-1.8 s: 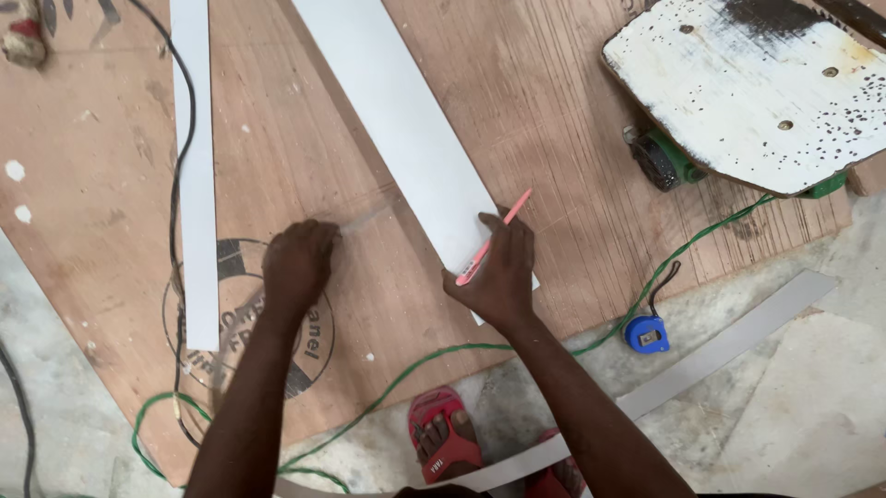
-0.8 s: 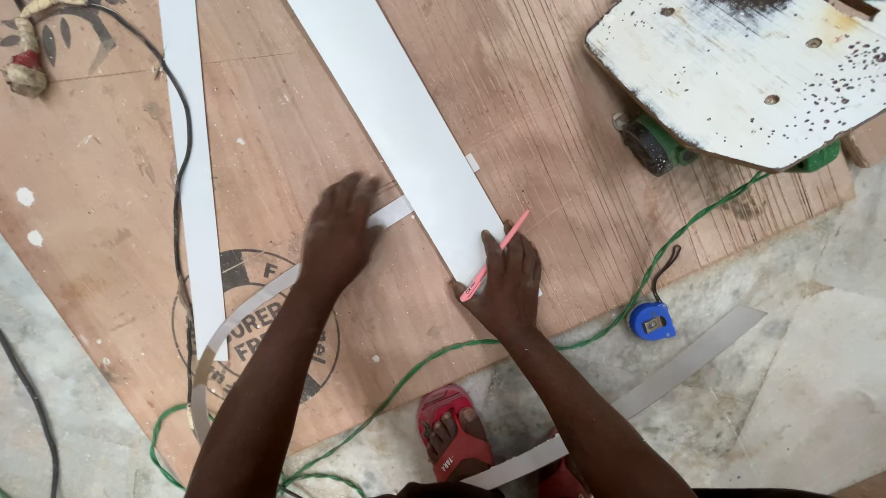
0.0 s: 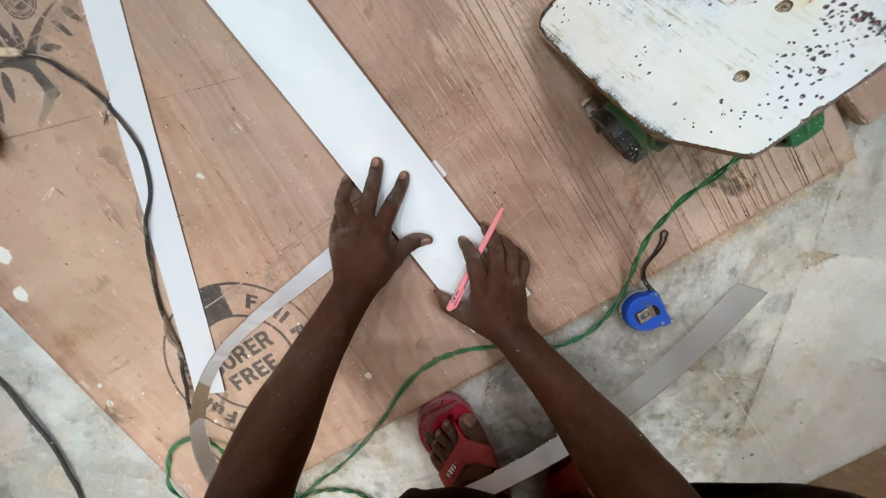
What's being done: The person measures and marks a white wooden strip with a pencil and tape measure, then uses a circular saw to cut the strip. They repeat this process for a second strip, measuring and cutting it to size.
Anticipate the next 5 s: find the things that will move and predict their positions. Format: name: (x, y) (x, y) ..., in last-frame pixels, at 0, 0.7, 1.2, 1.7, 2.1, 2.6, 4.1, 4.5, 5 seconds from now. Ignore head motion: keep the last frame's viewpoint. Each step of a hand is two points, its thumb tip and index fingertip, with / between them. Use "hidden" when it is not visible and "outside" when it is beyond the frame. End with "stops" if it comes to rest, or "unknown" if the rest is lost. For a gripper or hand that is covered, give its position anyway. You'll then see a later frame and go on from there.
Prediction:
wide white wooden strip: (349, 111) (346, 110) (342, 104) (344, 105) (343, 104) (343, 102) (317, 82) (330, 115) (365, 112)
pink pencil: (476, 259) (474, 257) (476, 258) (474, 257) (473, 256) (470, 258) (453, 290) (429, 301) (397, 315)
green circular saw with white base plate: (709, 72) (709, 72) (709, 72) (709, 72) (709, 72) (709, 72) (709, 72) (709, 72) (764, 26)
left hand: (432, 243)/(403, 179) (431, 245)/(404, 173) (441, 256)/(407, 164) (433, 261)/(401, 173) (433, 260)/(401, 174) (433, 260)/(403, 172) (450, 256)/(404, 156) (448, 260)/(402, 160) (467, 261)/(429, 158)
right hand: (440, 291)/(463, 237) (440, 293)/(464, 237) (444, 293)/(468, 237) (445, 291)/(465, 236) (442, 293)/(463, 235) (439, 296)/(461, 237) (457, 305)/(442, 268) (832, 143)/(848, 135) (847, 73)/(815, 61)

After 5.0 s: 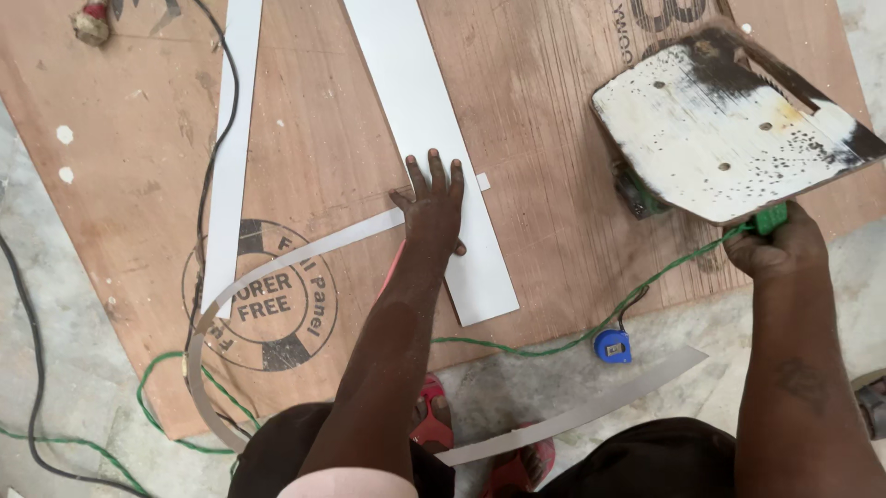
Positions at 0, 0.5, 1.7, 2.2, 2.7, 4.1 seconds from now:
wide white wooden strip: (418, 108) (421, 114) (435, 140) (437, 145) (437, 147) (435, 152)
green circular saw with white base plate: (727, 131) (675, 130) (483, 202) (493, 198) (480, 202) (469, 208)
right hand: (783, 191)/(762, 176) (748, 180)/(737, 169) (580, 256)/(563, 225) (584, 251)/(567, 219) (578, 248)/(562, 217) (570, 244)/(566, 219)

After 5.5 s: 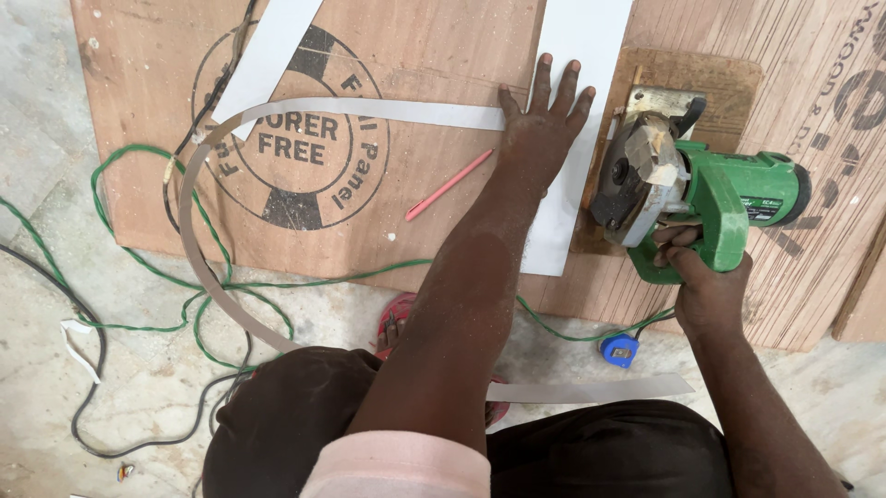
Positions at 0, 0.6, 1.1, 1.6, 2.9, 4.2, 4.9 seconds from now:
green circular saw with white base plate: (685, 177) (685, 171) (687, 168) (688, 165) (689, 164) (693, 158) (694, 156)
right hand: (674, 257)/(675, 239) (676, 249)/(679, 234) (679, 247)/(676, 233) (680, 246)/(681, 229) (682, 242)/(681, 226) (685, 236)/(684, 220) (687, 233)/(689, 217)

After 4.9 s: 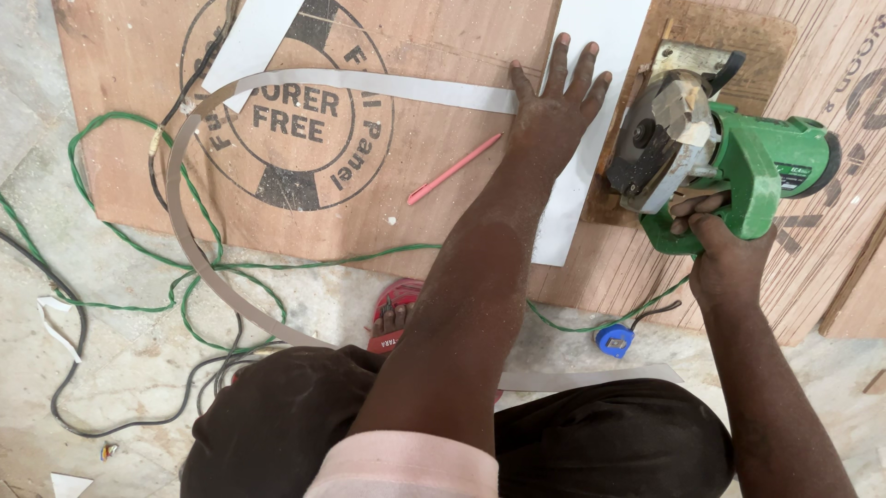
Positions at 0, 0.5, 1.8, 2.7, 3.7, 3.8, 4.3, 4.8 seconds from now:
green circular saw with white base plate: (710, 144) (713, 142) (716, 141) (717, 134) (746, 132) (767, 145) (806, 207) (781, 237)
left hand: (545, 114)/(607, 71) (548, 114)/(609, 70) (548, 118)/(609, 73) (552, 114)/(610, 70) (542, 180)/(602, 61) (542, 178)/(601, 60) (532, 188)/(595, 64) (538, 189)/(604, 63)
right hand: (697, 224)/(700, 207) (700, 221)/(703, 206) (703, 220)/(705, 202) (705, 213)/(708, 197) (770, 194)/(795, 152) (828, 199)/(845, 165) (843, 290)/(830, 277) (759, 298)/(745, 286)

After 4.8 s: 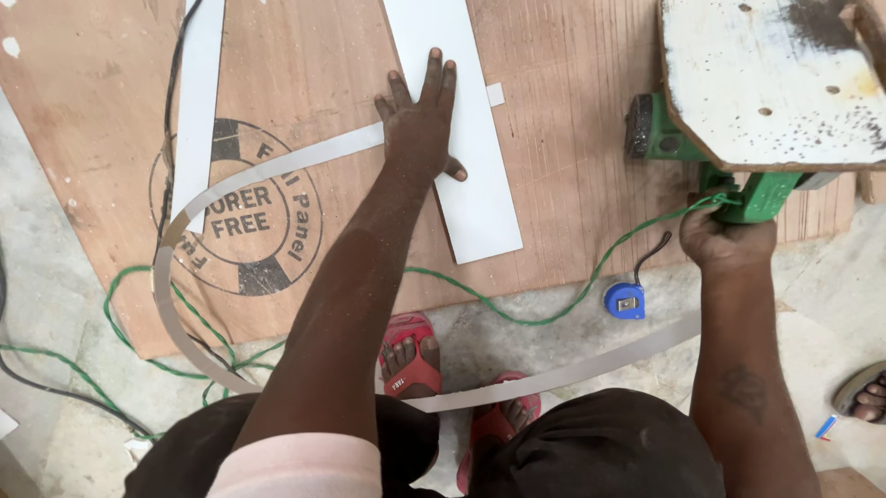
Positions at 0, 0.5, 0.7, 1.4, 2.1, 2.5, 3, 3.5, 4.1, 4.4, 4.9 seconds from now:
wide white wooden strip: (438, 39) (420, 47) (420, 47) (405, 37) (458, 13) (458, 13) (458, 13) (458, 13) (489, 41) (490, 35) (500, 45)
long flexible edge banding strip: (163, 263) (135, 263) (120, 274) (111, 289) (113, 315) (119, 320) (131, 316) (138, 307) (151, 294) (156, 293) (163, 275)
pink pencil: (345, 204) (345, 204) (345, 204) (345, 204) (345, 204) (326, 203) (348, 226) (408, 231) stops
green circular saw with white base plate: (761, 111) (708, 88) stops
left hand: (462, 182)/(448, 59) (308, 188)/(299, 139) (279, 179)/(261, 152) (269, 157)/(259, 163) (269, 178)/(270, 183) (291, 167)/(280, 170) (301, 168)/(296, 172) (312, 148)/(308, 152) (307, 144)/(294, 145) (315, 152)/(315, 153) (315, 145)/(311, 151)
right hand: (756, 181)/(730, 176) (601, 280)/(599, 286) (484, 245)/(521, 186) (429, 206)/(463, 139) (429, 180)/(411, 158) (373, 207)/(356, 187) (386, 216)/(379, 207) (477, 167)/(489, 134) (489, 172)/(540, 115) (488, 174)/(539, 117) (513, 186)/(546, 149)

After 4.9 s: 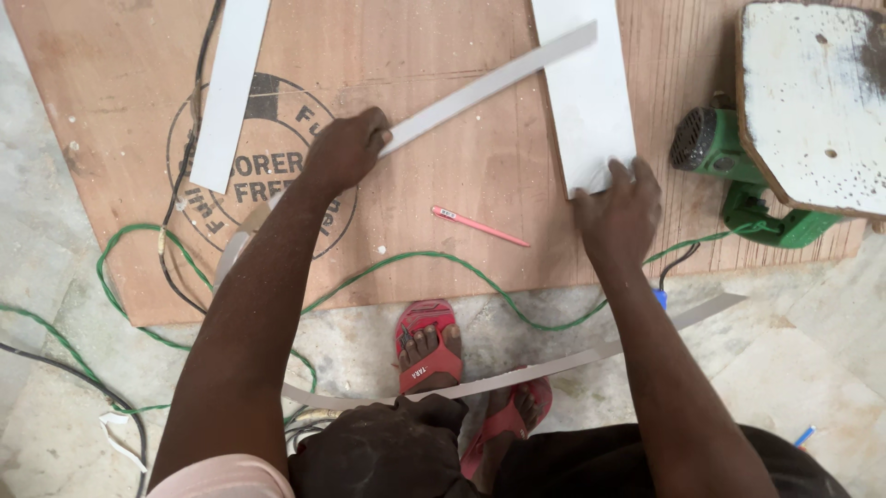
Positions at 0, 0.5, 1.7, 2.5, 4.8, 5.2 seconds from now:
long flexible edge banding strip: (233, 252) (233, 228) hidden hidden hidden hidden
blue tape measure: (660, 299) (621, 297) outside outside outside outside
left hand: (385, 135)/(378, 140) (406, 127)/(407, 106) outside outside outside outside
right hand: (577, 195)/(617, 163) (599, 298)/(640, 283) outside unknown

